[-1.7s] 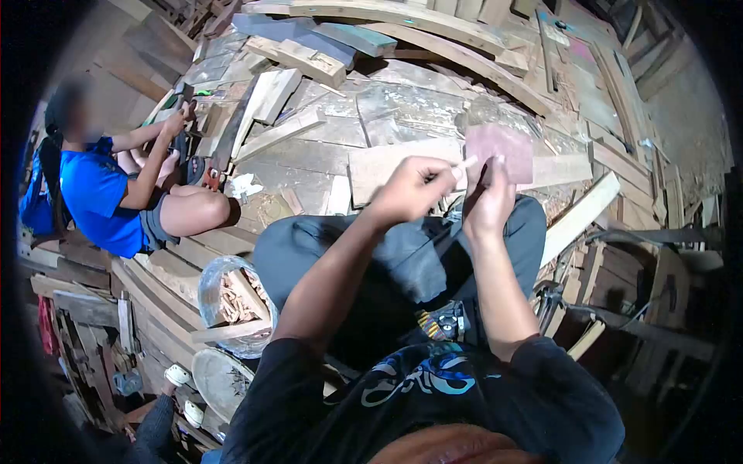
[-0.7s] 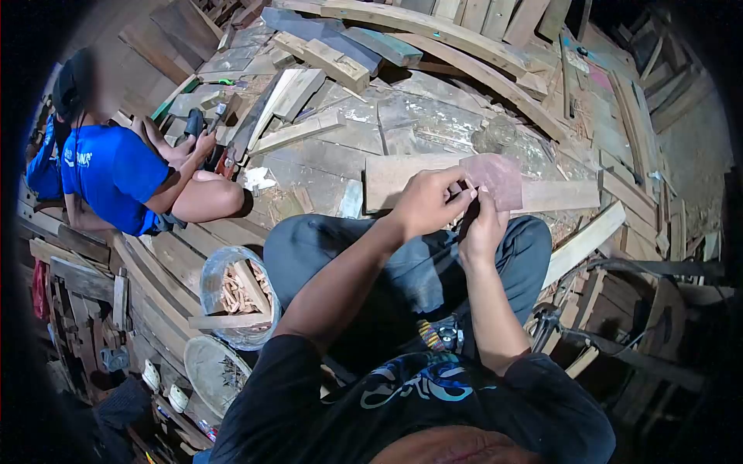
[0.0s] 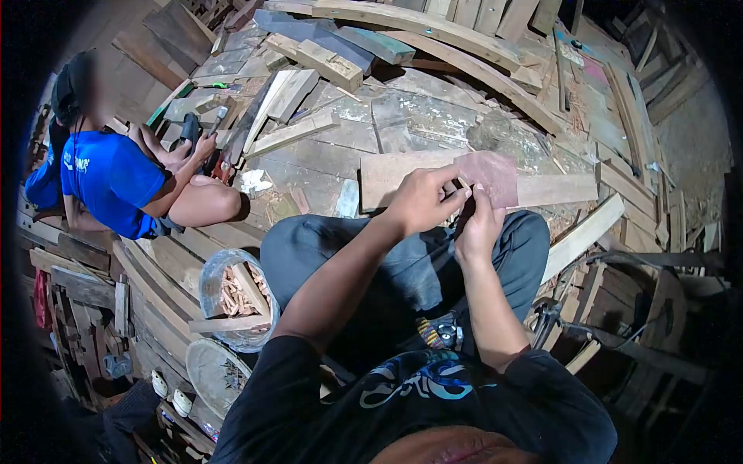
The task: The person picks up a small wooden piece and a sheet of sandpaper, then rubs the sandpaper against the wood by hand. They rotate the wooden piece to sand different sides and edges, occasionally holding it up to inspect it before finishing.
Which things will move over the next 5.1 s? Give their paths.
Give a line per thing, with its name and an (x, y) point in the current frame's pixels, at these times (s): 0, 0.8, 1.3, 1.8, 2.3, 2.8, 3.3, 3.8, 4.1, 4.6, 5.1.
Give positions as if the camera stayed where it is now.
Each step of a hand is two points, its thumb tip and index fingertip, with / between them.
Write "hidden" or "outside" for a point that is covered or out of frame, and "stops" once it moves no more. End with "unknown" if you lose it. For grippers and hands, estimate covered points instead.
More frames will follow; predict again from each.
left hand: (465, 194)/(460, 185) (464, 197)/(459, 188) (464, 197)/(455, 189) (461, 195)/(457, 186) (460, 191)/(453, 180) (462, 194)/(454, 186) (459, 189)/(450, 180) (462, 196)/(460, 182) (462, 194)/(460, 184) (460, 189)/(451, 184) (456, 183)/(449, 175)

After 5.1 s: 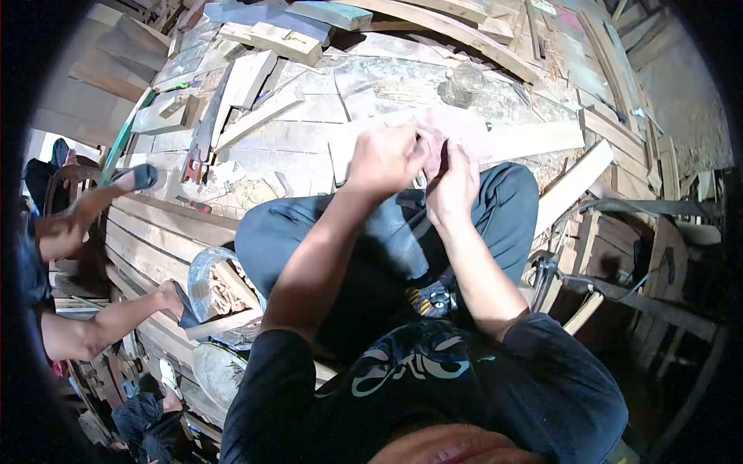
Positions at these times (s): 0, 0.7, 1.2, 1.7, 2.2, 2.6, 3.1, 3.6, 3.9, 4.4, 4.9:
pink sandpaper sheet: (453, 136) (456, 136) (452, 129) (434, 133) (424, 134) (425, 130) (434, 124) (436, 116) (440, 119) (436, 138) (447, 134)
small wooden peg: (421, 137) (411, 122) (410, 130) (409, 127) (408, 123) (407, 120) (418, 118) (416, 128) (419, 135) (426, 139) (432, 143)
left hand: (424, 142)/(415, 134) (413, 130)/(417, 117) (410, 135)/(413, 122) (420, 142)/(418, 131) (421, 157)/(424, 137) (417, 145)/(419, 127) (406, 127)/(403, 112) (410, 139)/(406, 131) (414, 146)/(411, 135) (425, 155)/(422, 149) (427, 155)/(428, 141)
right hand: (455, 142)/(451, 131) (458, 140)/(456, 123) (455, 134)/(452, 120) (432, 137)/(425, 136) (424, 139)/(421, 137) (424, 138)/(418, 139) (436, 127)/(425, 118) (443, 120)/(421, 115) (438, 128)/(428, 119) (434, 146)/(423, 142) (446, 137)/(438, 132)

